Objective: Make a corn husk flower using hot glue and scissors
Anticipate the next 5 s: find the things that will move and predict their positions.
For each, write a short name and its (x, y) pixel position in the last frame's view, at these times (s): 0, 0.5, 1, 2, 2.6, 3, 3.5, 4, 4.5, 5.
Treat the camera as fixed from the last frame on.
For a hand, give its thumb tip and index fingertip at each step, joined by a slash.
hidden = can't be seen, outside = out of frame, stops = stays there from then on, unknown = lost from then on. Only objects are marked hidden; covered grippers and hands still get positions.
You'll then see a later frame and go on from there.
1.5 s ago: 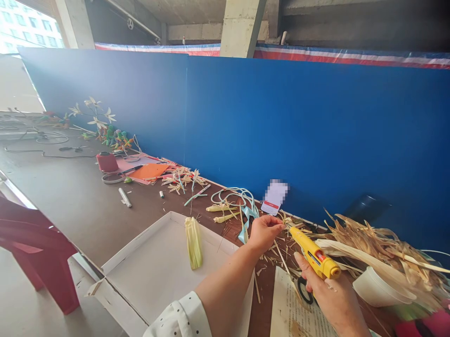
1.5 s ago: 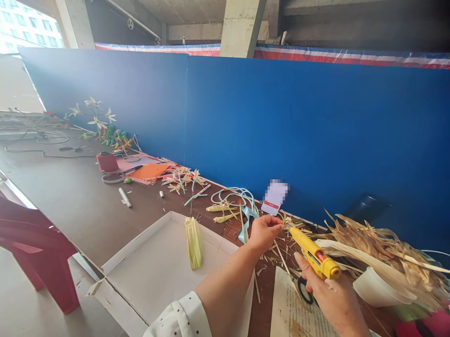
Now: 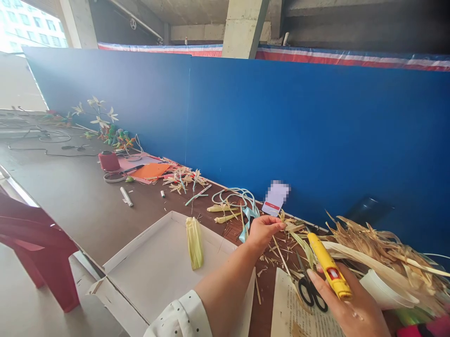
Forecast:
yellow hot glue gun: (328, 266) (333, 282) (325, 271) (325, 270) stops
left hand: (288, 224)/(282, 224) (291, 232)/(287, 230) (294, 234)/(289, 232) stops
right hand: (314, 272)/(319, 268) (319, 285)/(324, 284) (312, 276)/(311, 277) (313, 274)/(308, 274) (313, 273)/(306, 271) unknown

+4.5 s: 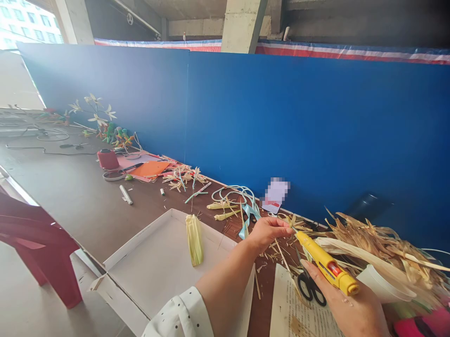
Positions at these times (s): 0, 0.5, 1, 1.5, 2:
right hand: (317, 266)/(306, 261) (317, 268)/(307, 262) (321, 269)/(308, 261) (321, 269)/(308, 261) (326, 272)/(306, 261)

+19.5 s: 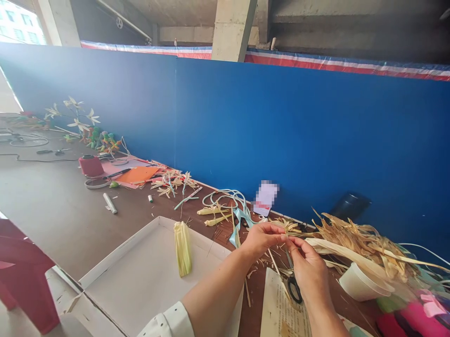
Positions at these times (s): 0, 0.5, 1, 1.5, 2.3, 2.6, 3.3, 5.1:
left hand: (289, 238)/(286, 233) (288, 235)/(287, 231) (287, 237)/(287, 236) (288, 237)/(287, 238) (290, 237)/(286, 236) (291, 237)/(288, 237) (291, 236)/(290, 236) (280, 234)/(280, 235)

